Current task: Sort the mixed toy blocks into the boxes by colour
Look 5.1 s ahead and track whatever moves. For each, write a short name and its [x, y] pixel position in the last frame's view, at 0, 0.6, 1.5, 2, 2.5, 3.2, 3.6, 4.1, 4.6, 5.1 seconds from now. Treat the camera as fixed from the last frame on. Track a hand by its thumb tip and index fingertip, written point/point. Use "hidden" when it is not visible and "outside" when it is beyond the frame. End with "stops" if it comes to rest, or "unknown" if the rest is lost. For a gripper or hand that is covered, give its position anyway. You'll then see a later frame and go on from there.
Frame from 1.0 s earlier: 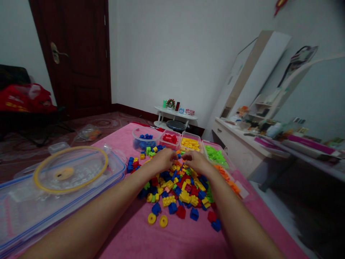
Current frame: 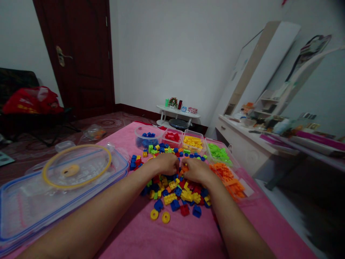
small orange blocks: [184, 169] [196, 163] hidden hidden hidden hidden hidden hidden hidden hidden
small orange blocks: hidden hidden hidden hidden hidden hidden hidden [183, 153] [190, 156] [191, 156]
left hand: [174, 170]/[178, 171] [177, 175]/[178, 175] [186, 166]/[186, 159] [197, 169]/[196, 165] [176, 166]/[181, 164] [173, 174]/[182, 172] [171, 173]/[178, 173] [178, 157]/[177, 158] [175, 159]/[176, 155] [177, 165]/[182, 166]
right hand: [186, 173]/[182, 168] [189, 168]/[192, 165] [209, 153]/[215, 164] [192, 159]/[205, 166] [220, 161]/[227, 163] [205, 172]/[200, 169] [190, 171]/[188, 170] [180, 157]/[180, 156] [182, 158]/[186, 157] [192, 149]/[193, 151]

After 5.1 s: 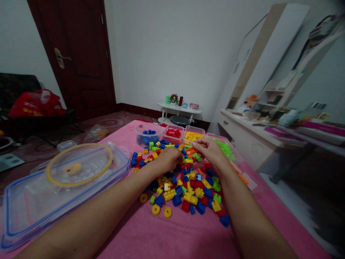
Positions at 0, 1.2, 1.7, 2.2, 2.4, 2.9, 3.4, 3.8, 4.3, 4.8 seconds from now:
small orange blocks: [191, 151] [188, 159] [209, 149] hidden hidden hidden hidden hidden hidden hidden
yellow toy block: hidden hidden hidden hidden hidden hidden hidden [175, 148] [178, 149] [188, 135]
left hand: [178, 161]/[183, 162] [189, 152]/[188, 152] [187, 151]/[185, 152] [182, 147]/[182, 146] [177, 142]/[176, 144] [165, 172]/[171, 165] [170, 161]/[170, 160] [177, 147]/[178, 147] [179, 143]/[181, 147] [193, 131]/[192, 131]
right hand: [192, 144]/[193, 146] [186, 149]/[187, 151] [209, 142]/[211, 145] [222, 150]/[225, 150] [196, 154]/[196, 155] [193, 164]/[185, 157] [179, 167]/[177, 165] [185, 148]/[184, 147] [192, 139]/[191, 136] [229, 128]/[227, 126]

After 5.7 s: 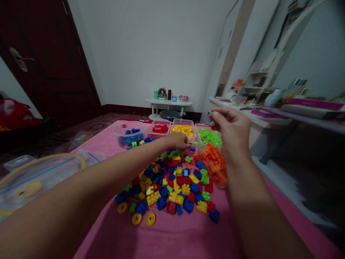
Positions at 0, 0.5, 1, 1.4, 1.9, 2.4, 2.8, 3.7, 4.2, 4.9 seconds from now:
pile of mixed toy blocks: [169, 181] [169, 181] [169, 181] [159, 169] [156, 173] [152, 168] [152, 168] [152, 168] [149, 177] [142, 177]
left hand: [192, 148]/[185, 149] [195, 154]/[198, 148] [185, 157]/[185, 156] [216, 207]/[222, 187] [184, 170]/[178, 167] [209, 171]/[202, 140] [203, 169]/[197, 139] [192, 162]/[193, 161] [217, 232]/[224, 217] [143, 146]/[145, 145]
right hand: [215, 113]/[213, 110] [212, 115]/[210, 112] [212, 114]/[210, 111] [214, 112]/[210, 110] [212, 113]/[209, 111] [211, 113]/[208, 112] [211, 114]/[207, 112] [207, 115]/[203, 113] [205, 116]/[201, 113] [165, 154]/[160, 145]

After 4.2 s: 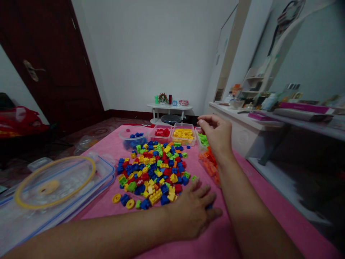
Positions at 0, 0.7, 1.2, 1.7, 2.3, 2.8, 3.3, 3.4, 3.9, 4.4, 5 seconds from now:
pile of mixed toy blocks: [154, 174] [147, 176] [147, 176] [144, 178] stops
left hand: [214, 221]/[221, 209] [147, 148]/[149, 147] [144, 158]/[148, 152] [154, 151]/[154, 149] [159, 151]/[160, 147] [162, 148]/[160, 148] [157, 140]/[156, 142] [159, 142]/[158, 142] [153, 137]/[156, 141] [150, 142]/[153, 140] [152, 159]/[157, 154]
right hand: [201, 121]/[198, 118] [167, 155]/[162, 147] [169, 152]/[169, 148] [167, 165]/[162, 160] [161, 154]/[161, 144] [159, 152]/[160, 148] [162, 146]/[162, 145] [158, 149]/[159, 147] [165, 143]/[167, 142] [173, 126]/[176, 124] [161, 155]/[163, 150]

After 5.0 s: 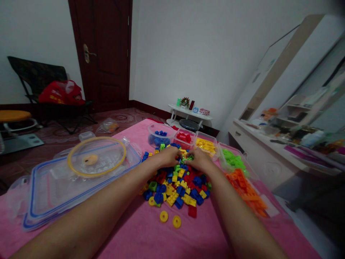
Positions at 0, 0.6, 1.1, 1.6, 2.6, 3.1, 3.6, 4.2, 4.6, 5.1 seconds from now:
light green toy blocks: [189, 158] [202, 154] [204, 168] [197, 150] hidden hidden hidden hidden hidden hidden
left hand: [178, 163]/[183, 160] [175, 169]/[182, 171] [185, 163]/[186, 164] [197, 154]/[192, 157] [181, 143]/[182, 141] [169, 145]/[172, 142] [166, 152]/[167, 150] [170, 156]/[169, 155] [165, 150]/[166, 148] [169, 153]/[163, 149]
right hand: [185, 162]/[187, 157] [206, 160]/[206, 159] [208, 174]/[208, 171] [191, 156]/[191, 152] [219, 143]/[219, 142] [183, 160]/[175, 150] [185, 168]/[182, 165] [185, 165]/[184, 161] [180, 181]/[178, 175] [180, 180]/[175, 169]

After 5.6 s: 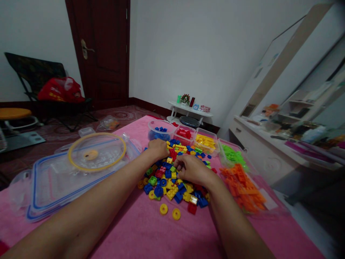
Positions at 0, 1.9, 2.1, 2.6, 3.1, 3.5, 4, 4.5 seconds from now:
pile of mixed toy blocks: [171, 178] [171, 178] [171, 178] [183, 172] [184, 173] [187, 177] [190, 171] [182, 180]
left hand: [170, 151]/[164, 147] [181, 132]/[183, 130] [177, 123]/[178, 121] [171, 117]/[173, 115] [160, 148]/[160, 146] [172, 147]/[173, 148] [170, 128]/[171, 129] [171, 136]/[173, 137]
right hand: [181, 174]/[176, 169] [220, 141]/[223, 136] [169, 162]/[171, 149] [140, 170]/[145, 155] [169, 166]/[168, 164] [136, 197]/[139, 189] [141, 164]/[146, 150] [169, 162]/[170, 157]

